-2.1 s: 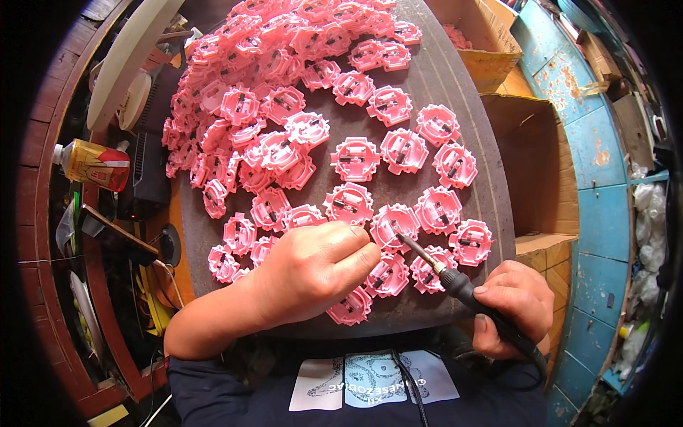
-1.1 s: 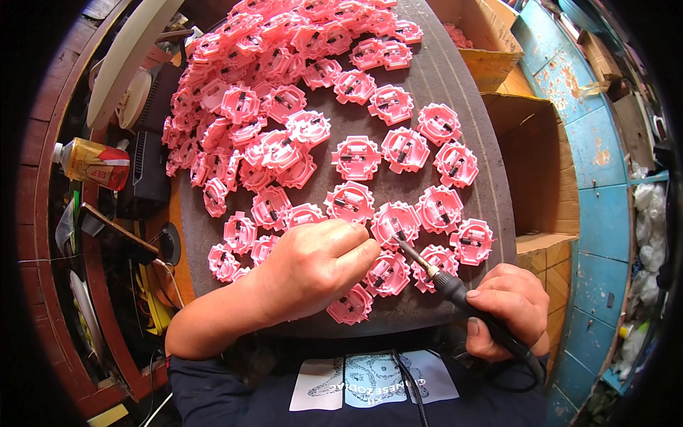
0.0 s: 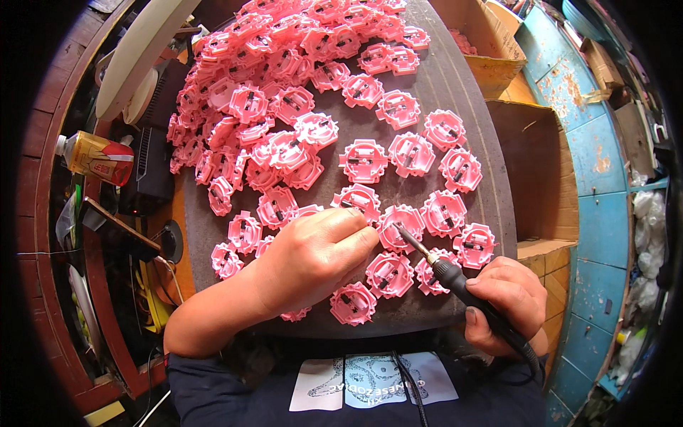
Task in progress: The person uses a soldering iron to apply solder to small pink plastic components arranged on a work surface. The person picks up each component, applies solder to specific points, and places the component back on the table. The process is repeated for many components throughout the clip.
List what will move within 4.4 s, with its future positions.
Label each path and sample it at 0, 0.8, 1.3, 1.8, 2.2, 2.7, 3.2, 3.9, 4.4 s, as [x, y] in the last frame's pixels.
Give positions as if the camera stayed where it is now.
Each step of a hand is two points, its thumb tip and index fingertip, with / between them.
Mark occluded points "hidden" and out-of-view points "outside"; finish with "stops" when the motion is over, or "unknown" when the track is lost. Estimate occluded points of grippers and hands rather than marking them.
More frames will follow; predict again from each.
black-handled soldering iron: [458, 283] [459, 284] [492, 284] [499, 267] [499, 269] [498, 268] [496, 271] [497, 272] [495, 285]
thin solder wire: [383, 226] [379, 227] [404, 231] [439, 213] [438, 210] [439, 209] [427, 209] [428, 210] [432, 224]
left hand: [360, 253]/[371, 242] [354, 249]/[365, 240] [378, 258]/[392, 243] [409, 233]/[422, 223] [410, 233]/[425, 217] [417, 226]/[427, 214] [403, 231]/[413, 219] [403, 234]/[415, 222] [400, 246]/[419, 233]
right hand: [462, 307]/[471, 283] [463, 308]/[471, 285] [493, 310]/[508, 283] [499, 292]/[514, 270] [498, 294]/[512, 271] [497, 294]/[512, 270] [496, 297]/[511, 273] [495, 298]/[510, 273] [497, 311]/[509, 287]

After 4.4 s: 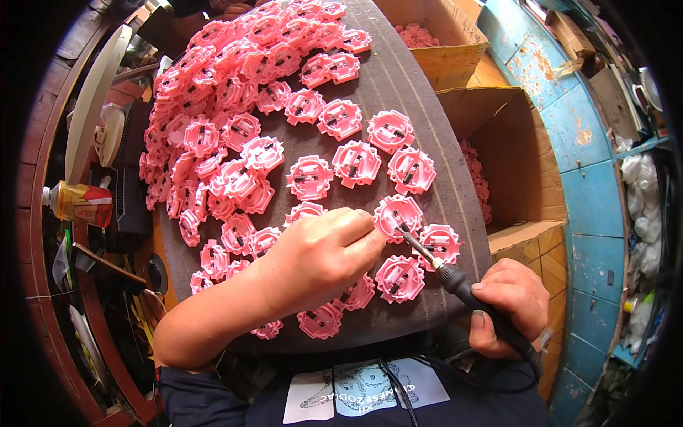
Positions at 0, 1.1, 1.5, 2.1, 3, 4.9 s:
black-handled soldering iron: [461, 287] [458, 287] [458, 287] [472, 308] [461, 321] [468, 329]
thin solder wire: [390, 231] [392, 229] [376, 231] [388, 267] [388, 276] [387, 284]
left hand: [361, 256]/[376, 242] [365, 250]/[379, 237] [355, 254]/[365, 243] [359, 286]/[370, 277] [359, 298]/[369, 286] [359, 303]/[370, 294]
right hand: [467, 315]/[475, 288] [464, 309]/[473, 287] [463, 310]/[471, 289] [475, 336]/[486, 312] [466, 344]/[474, 324] [470, 356]/[481, 332]

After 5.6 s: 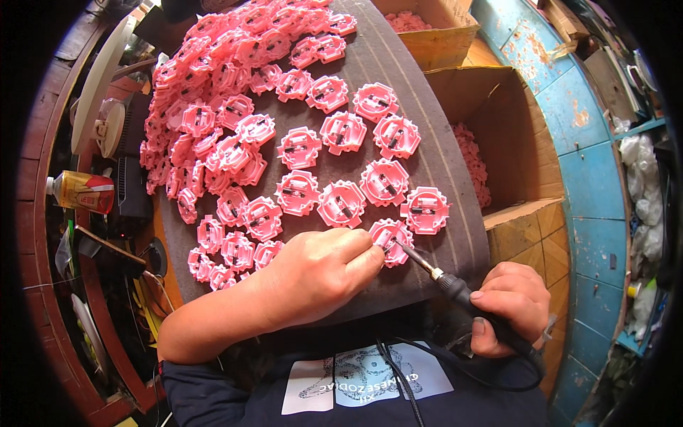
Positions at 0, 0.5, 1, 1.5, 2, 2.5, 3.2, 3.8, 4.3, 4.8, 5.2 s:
black-handled soldering iron: [462, 295] [463, 292] [473, 289] [494, 273] [491, 275] [489, 274] [493, 269] [490, 265] [491, 264] [480, 263] [481, 264]
thin solder wire: [388, 246] [390, 244] [387, 242] [424, 219] [426, 220] [423, 217] [425, 208] [429, 206] [421, 205] stops
left hand: [364, 268]/[375, 256] [364, 266]/[375, 254] [360, 263]/[370, 253] [396, 245]/[408, 233] [399, 241]/[412, 231] [399, 239]/[409, 228] [399, 229]/[408, 218] [406, 224]/[415, 213] [392, 226]/[402, 214] stops
right hand: [467, 318]/[475, 296] [468, 318]/[474, 296] [478, 318]/[488, 293] [495, 301]/[509, 278] [495, 300]/[506, 279] [492, 297]/[503, 276] [495, 295]/[507, 272] [492, 288]/[504, 267] [492, 288]/[505, 266] [483, 286]/[493, 265] [484, 286]/[494, 266]

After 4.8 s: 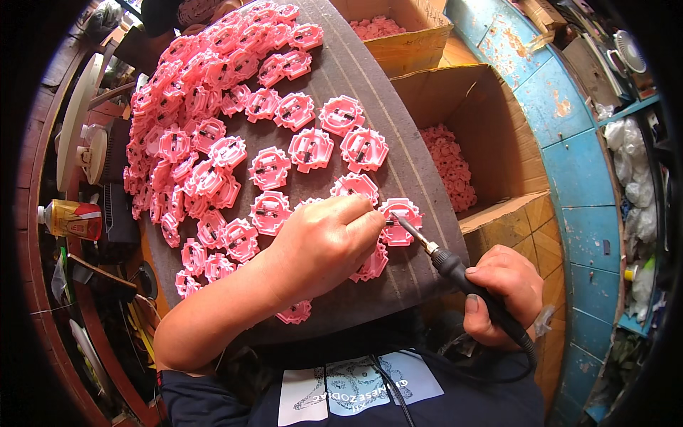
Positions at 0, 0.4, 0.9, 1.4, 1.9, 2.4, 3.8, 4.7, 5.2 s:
black-handled soldering iron: [457, 271] [457, 271] [459, 271] [470, 268] [401, 331] [385, 316] [372, 321] [370, 320] [393, 318]
thin solder wire: [388, 216] [390, 215] [391, 214] [358, 237] [284, 314] [299, 288] [307, 278] [309, 273] [319, 277]
left hand: [366, 238]/[374, 226] [369, 237]/[376, 225] [372, 236]/[376, 224] [340, 258]/[341, 251] [278, 319]/[273, 318] [289, 305]/[286, 296] [296, 298]/[295, 290] [300, 293]/[298, 285] [309, 299]/[309, 287]
right hand: [462, 293]/[470, 273] [463, 293]/[471, 273] [464, 294]/[472, 273] [474, 296]/[487, 271] [410, 358]/[415, 335] [392, 347]/[397, 323] [382, 345]/[382, 325] [384, 342]/[376, 325] [402, 341]/[405, 323]

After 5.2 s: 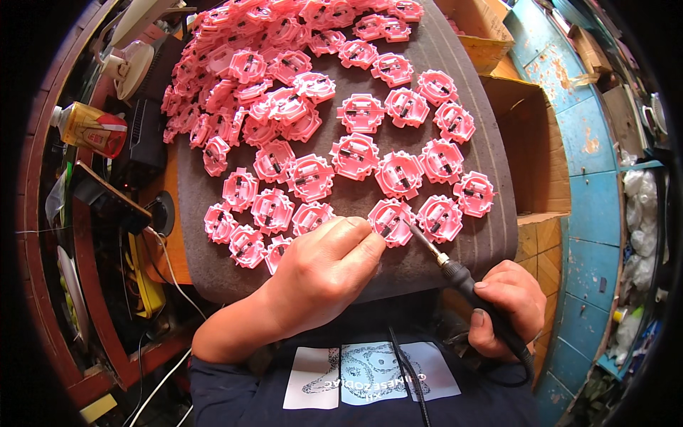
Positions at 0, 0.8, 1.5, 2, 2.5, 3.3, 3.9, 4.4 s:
black-handled soldering iron: [464, 282] [457, 281] [456, 282] [457, 283] [442, 308] [421, 304] stops
thin solder wire: [391, 233] [388, 228] [385, 231] [383, 234] [345, 267] [349, 257] [354, 251] [345, 260]
right hand: [465, 308]/[479, 286] [460, 307]/[472, 284] [459, 307]/[472, 283] [459, 308]/[471, 284] [446, 334]/[456, 309] [429, 326]/[430, 306] [429, 325]/[428, 305] [432, 329]/[435, 306]

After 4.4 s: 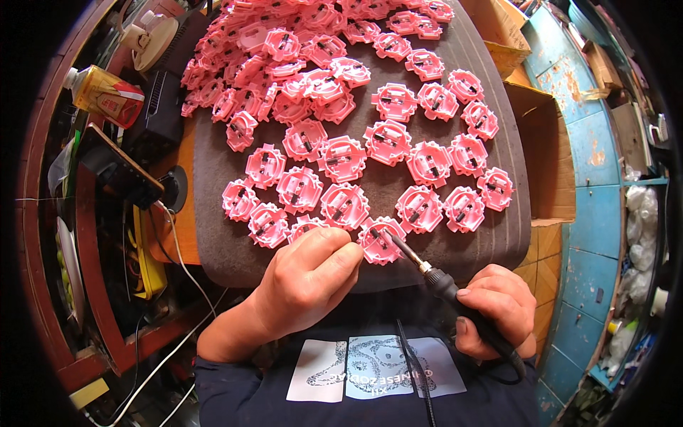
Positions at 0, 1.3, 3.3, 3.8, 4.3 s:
black-handled soldering iron: [448, 289] [457, 305] [447, 282] [435, 267] [418, 260]
thin solder wire: [370, 244] [380, 254] hidden hidden [344, 214]
left hand: [354, 260]/[360, 250] [361, 270]/[371, 258] [112, 264]/[108, 257] [249, 249]/[241, 235] [326, 237]/[332, 223]
right hand: [453, 317]/[461, 292] [459, 331]/[468, 307] [452, 314]/[462, 287] [442, 297]/[449, 269] [425, 292]/[430, 261]

